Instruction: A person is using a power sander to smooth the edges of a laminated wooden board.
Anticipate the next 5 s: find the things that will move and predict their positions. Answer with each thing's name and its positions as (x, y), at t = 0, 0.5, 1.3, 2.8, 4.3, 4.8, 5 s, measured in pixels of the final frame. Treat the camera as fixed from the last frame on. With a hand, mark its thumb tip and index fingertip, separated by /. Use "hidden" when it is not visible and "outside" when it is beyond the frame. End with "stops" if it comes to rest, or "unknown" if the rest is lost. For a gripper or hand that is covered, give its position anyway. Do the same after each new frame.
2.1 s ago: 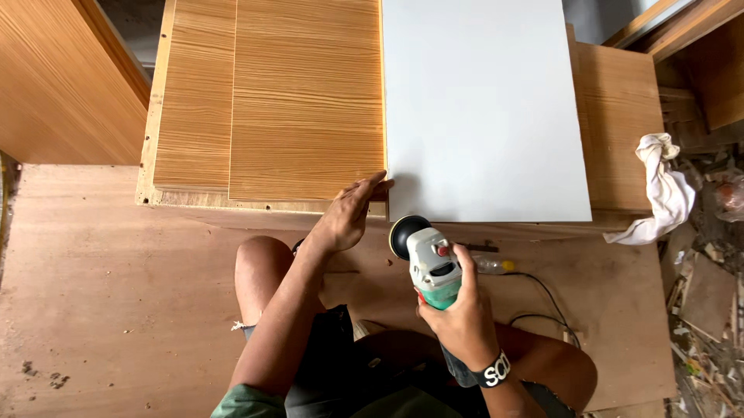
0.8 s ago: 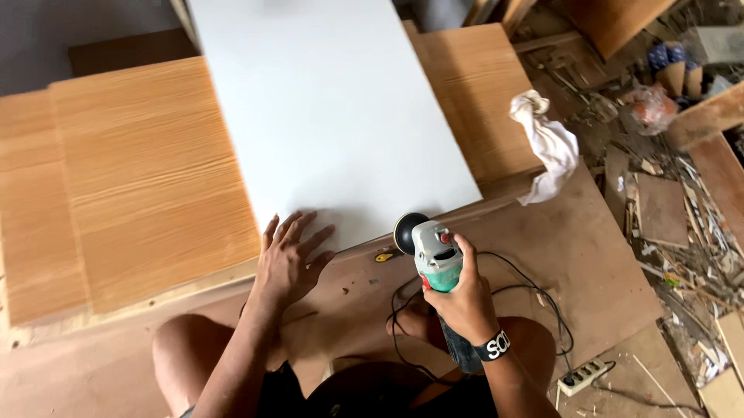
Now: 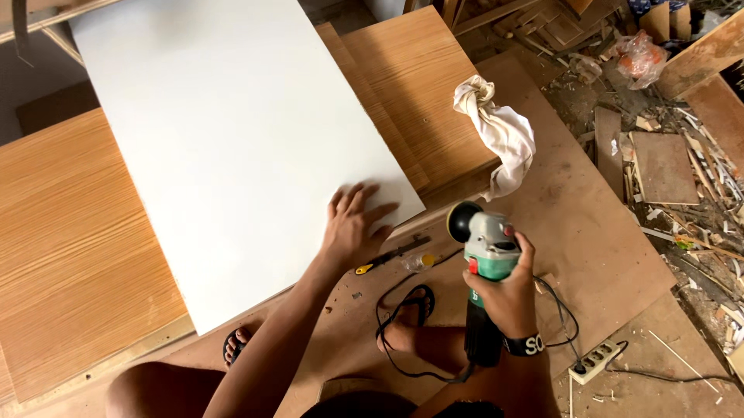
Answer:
green and grey power sander: (491, 260) (500, 271) (315, 348) (253, 382) (476, 258) (477, 294) (470, 296)
left hand: (390, 230)/(397, 207) (422, 212)/(414, 191) (214, 367)/(189, 346) (171, 368)/(160, 345) (350, 277)/(373, 235) (378, 260)/(401, 238) (378, 248)/(391, 229)
right hand: (460, 276)/(510, 231) (472, 285)/(520, 247) (302, 376)/(325, 312) (253, 410)/(252, 351) (448, 275)/(499, 232) (465, 283)/(490, 267) (452, 293)/(469, 273)

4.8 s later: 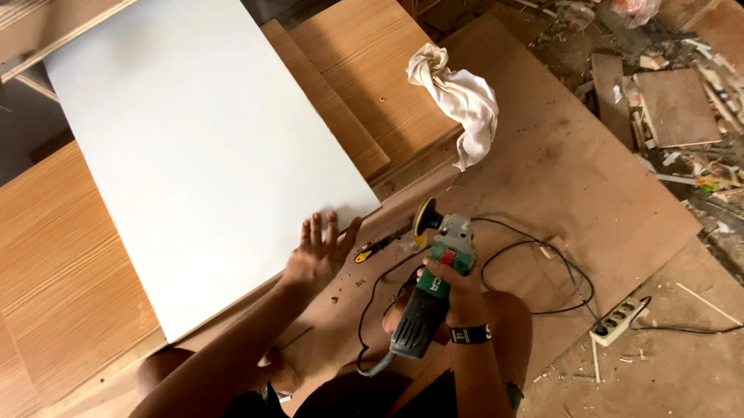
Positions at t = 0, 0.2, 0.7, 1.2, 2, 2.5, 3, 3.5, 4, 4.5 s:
green and grey power sander: (444, 265) (435, 267) (426, 266) (428, 274) (419, 274) (419, 271) (416, 274) (420, 273) (408, 278) (411, 282)
left hand: (344, 244)/(362, 219) (340, 232)/(350, 212) (318, 253)/(314, 206) (284, 280)/(297, 228) (280, 287)/(294, 232) stops
right hand: (427, 255)/(459, 236) (413, 266)/(435, 244) (409, 269)/(412, 250) (416, 275)/(428, 259) (417, 281)/(425, 258) (419, 278)/(426, 252) (420, 282)/(426, 253) (428, 283)/(431, 250) (400, 287)/(420, 248) (408, 295)/(428, 252)

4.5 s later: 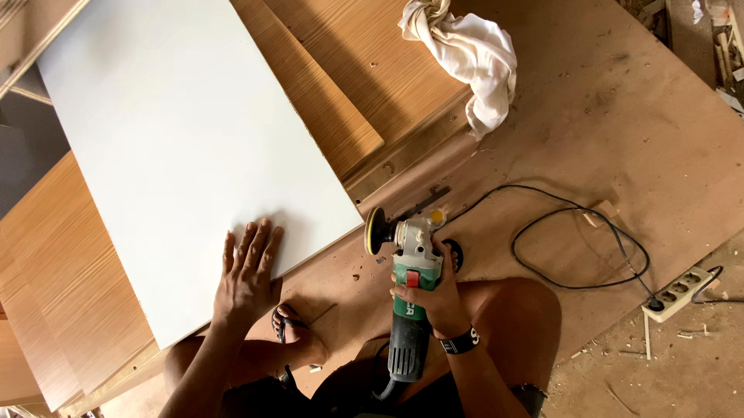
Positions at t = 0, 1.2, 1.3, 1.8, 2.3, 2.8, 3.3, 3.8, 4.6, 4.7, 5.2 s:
green and grey power sander: (415, 275) (419, 273) (430, 270) (471, 262) (464, 282) (449, 281) (432, 278) (403, 286) (416, 288) stops
white laminated board: (186, 144) (186, 144) (186, 144) (160, 161) (120, 197) (124, 209) (150, 272) (157, 266) (174, 261) (174, 253) (180, 239)
left hand: (274, 280)/(281, 230) (317, 260)/(295, 221) (336, 248)/(316, 213) (362, 227)/(341, 211) (328, 293)/(323, 279) (266, 295)/(279, 310) (211, 413)/(233, 414) outside/(173, 414) outside (122, 417)/outside (94, 395)/(128, 404)
right hand: (411, 291)/(436, 241) (406, 284)/(438, 235) (407, 280)/(430, 243) (449, 268)/(477, 232) (438, 284)/(482, 254) (423, 288)/(464, 262) (407, 289)/(448, 251) (381, 300)/(419, 247) (392, 303)/(437, 247) stops

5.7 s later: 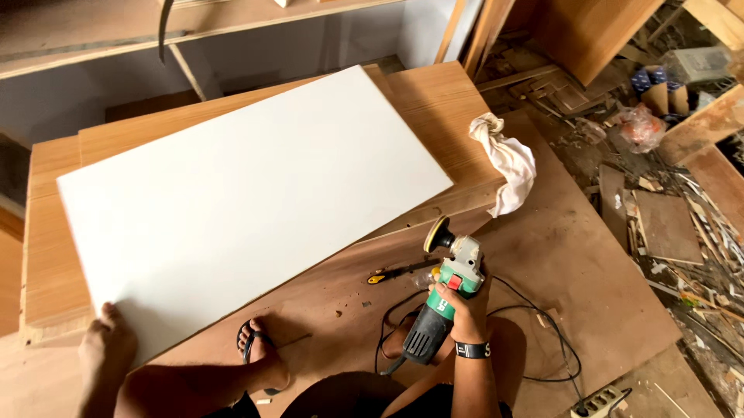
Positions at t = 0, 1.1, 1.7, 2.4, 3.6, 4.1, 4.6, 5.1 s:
green and grey power sander: (457, 281) (448, 289) (391, 303) (275, 330) (213, 343) (307, 306) (377, 282) (250, 335)
white laminated board: (250, 203) (309, 179) (307, 165) (302, 166) (292, 168) stops
left hand: (106, 301)/(112, 330) (248, 304)/(210, 258) (249, 288)/(221, 247) (169, 249)/(166, 219) (149, 243)/(146, 214) (185, 230)/(152, 224) (185, 231)/(150, 216) (183, 237)/(156, 205)
right hand: (439, 287)/(474, 256) (430, 293)/(464, 259) (374, 313)/(411, 267) (268, 359)/(288, 301) (217, 372)/(222, 315) (295, 333)/(322, 279) (352, 304)/(393, 261) (251, 364)/(261, 305)

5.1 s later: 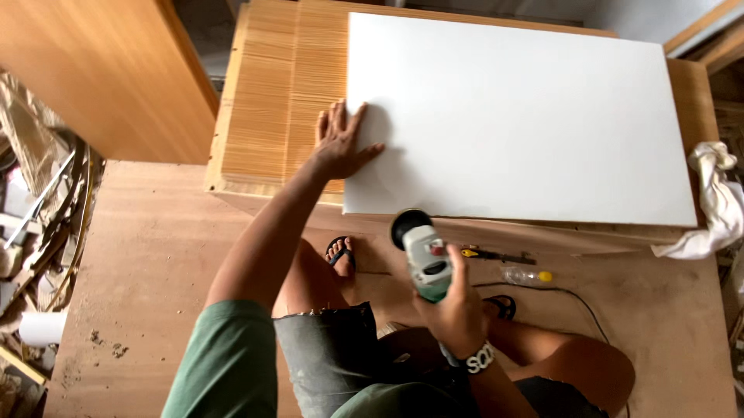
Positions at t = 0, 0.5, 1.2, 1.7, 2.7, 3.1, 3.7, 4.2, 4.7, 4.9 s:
green and grey power sander: (429, 268) (359, 261) (431, 261) (527, 265) (448, 263) (368, 255) (375, 253) (467, 258) (585, 264) (616, 266)
right hand: (417, 293)/(453, 246) (358, 282)/(374, 236) (423, 288)/(452, 239) (503, 285)/(550, 249) (433, 286)/(472, 239) (365, 278)/(386, 227) (372, 280)/(392, 228) (451, 279)/(489, 240) (555, 278)/(610, 251) (580, 280)/(639, 255)

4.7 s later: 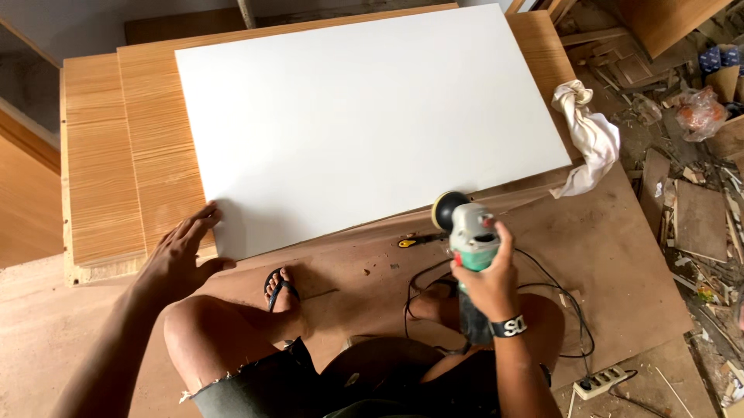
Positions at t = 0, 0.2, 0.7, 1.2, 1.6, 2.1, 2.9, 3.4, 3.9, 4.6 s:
green and grey power sander: (474, 243) (503, 234) (414, 280) (284, 316) (269, 314) (308, 303) (293, 299) (409, 255) (520, 222) (605, 195)
left hand: (233, 265)/(221, 216) (225, 256)/(218, 206) (227, 216)/(224, 188) (211, 210)/(220, 184) (214, 210)/(221, 182) (213, 209)/(223, 182) (219, 209)/(220, 184) (334, 196)/(309, 174) (386, 215)/(405, 180) (379, 192)/(424, 172)
right hand: (452, 265)/(493, 222) (477, 258)/(521, 218) (396, 294)/(439, 259) (293, 337)/(292, 291) (276, 332)/(277, 287) (299, 326)/(320, 274) (290, 323)/(305, 271) (394, 278)/(426, 230) (502, 238)/(540, 200) (583, 207)/(624, 178)

